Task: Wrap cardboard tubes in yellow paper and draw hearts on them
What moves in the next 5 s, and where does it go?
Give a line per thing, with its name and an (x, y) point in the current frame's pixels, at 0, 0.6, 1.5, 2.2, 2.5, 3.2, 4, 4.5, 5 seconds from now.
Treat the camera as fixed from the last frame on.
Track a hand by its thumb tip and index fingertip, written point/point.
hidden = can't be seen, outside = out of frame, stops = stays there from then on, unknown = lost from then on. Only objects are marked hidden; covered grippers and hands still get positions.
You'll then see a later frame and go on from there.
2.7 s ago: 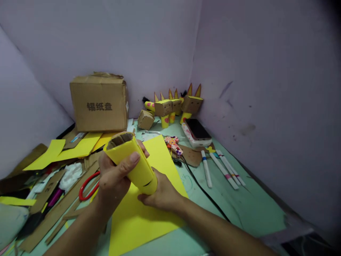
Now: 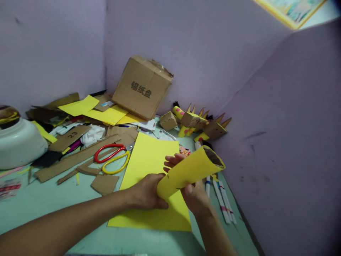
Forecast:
yellow-wrapped cardboard tube: (197, 166) (196, 137) (123, 109) stops
yellow-wrapped cardboard tube: (167, 186) (170, 188) (159, 172) (165, 212) (165, 212) (165, 212) (163, 173) (163, 179) (163, 181)
large yellow paper sheet: (152, 174) (152, 174) (152, 174) (152, 174) (148, 177) (149, 152) (168, 153) stops
left hand: (166, 207)/(172, 190) (170, 210)/(173, 192) (157, 181)/(158, 161) (151, 171)/(147, 158) (146, 151)/(140, 143) (141, 127)/(142, 124) (159, 176)/(165, 167) (163, 181)/(169, 172) (163, 189)/(170, 173)
right hand: (187, 188)/(178, 157) (186, 138)/(182, 136) (137, 112)/(139, 106) (210, 203)/(206, 198) (179, 177)/(181, 171) (177, 155)/(173, 151) (176, 194)/(175, 189) (180, 189)/(178, 191) (182, 185)/(180, 190)

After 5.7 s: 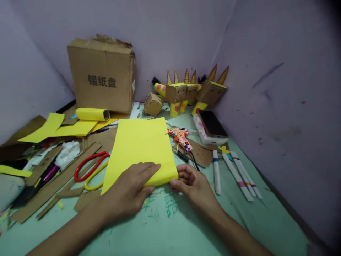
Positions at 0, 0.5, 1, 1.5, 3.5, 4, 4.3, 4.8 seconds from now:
large yellow paper sheet: (141, 151) (141, 152) (140, 149) (143, 148) hidden (154, 148) (151, 143) (139, 143)
left hand: (150, 185)/(160, 167) (132, 188)/(128, 180) (135, 187)/(132, 198) (136, 185)/(131, 196) unknown
right hand: (170, 180)/(174, 173) (170, 180)/(173, 182) (175, 183)/(172, 185) (178, 187)/(174, 186) (199, 177)/(194, 163) (190, 186)/(187, 163) (175, 188)/(175, 158) (167, 179)/(171, 161)

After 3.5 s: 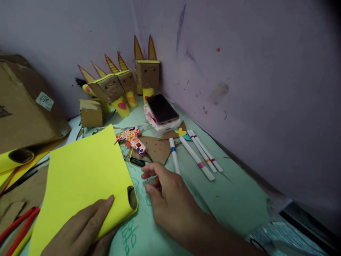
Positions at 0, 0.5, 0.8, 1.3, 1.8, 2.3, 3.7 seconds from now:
yellow-wrapped cardboard tube: hidden (111, 210) (109, 207) (104, 211) (102, 214) stops
large yellow paper sheet: hidden (82, 182) (80, 176) (72, 179) (71, 186) stops
right hand: (150, 188)/(141, 174) (143, 206)/(132, 178) (125, 218)/(122, 177) (114, 212)/(122, 179) (106, 218)/(121, 181) (102, 221)/(119, 184) (107, 216)/(122, 182)

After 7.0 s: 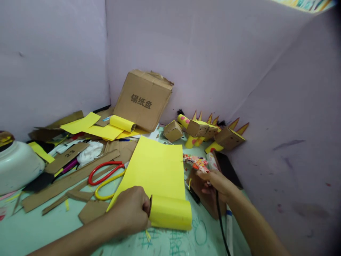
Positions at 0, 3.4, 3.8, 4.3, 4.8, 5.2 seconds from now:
floral-patterned hot glue gun: hidden hidden hidden hidden (224, 207) (199, 174)

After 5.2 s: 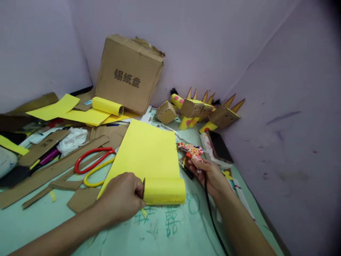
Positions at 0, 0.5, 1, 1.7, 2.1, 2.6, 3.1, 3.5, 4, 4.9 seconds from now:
left hand: (135, 203)/(139, 206) (137, 202)/(138, 205) (139, 200)/(140, 205) (139, 200)/(141, 206) (140, 201)/(141, 206) (135, 197)/(133, 201) (142, 191)/(133, 199) (142, 186)/(136, 195) (144, 185)/(142, 193) (140, 190)/(138, 200)
right hand: (190, 160)/(192, 158) (194, 201)/(197, 170) (181, 201)/(189, 172) (182, 198)/(186, 175) (178, 204)/(184, 173) (176, 198)/(185, 171) (176, 201)/(175, 179) (176, 201)/(176, 180) (177, 201)/(181, 177) (180, 198)/(183, 178)

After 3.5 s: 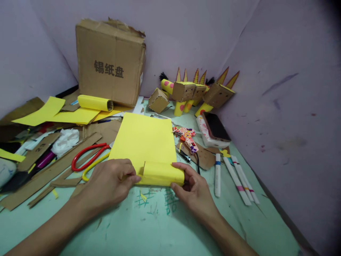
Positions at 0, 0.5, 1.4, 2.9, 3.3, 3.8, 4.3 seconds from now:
yellow-wrapped cardboard tube: (164, 174) (164, 173) (164, 173) (163, 179) (168, 181) stops
left hand: (138, 175)/(132, 183) (138, 173)/(138, 181) (135, 178)/(134, 187) (142, 177)/(134, 167) (162, 195)/(170, 182) (159, 188)/(171, 176) (159, 188)/(169, 175)
right hand: (172, 184)/(171, 165) (173, 184)/(176, 161) (174, 180)/(178, 162) (174, 190)/(178, 163) (175, 189)/(178, 161) (179, 197)/(181, 160) (178, 195)/(185, 159)

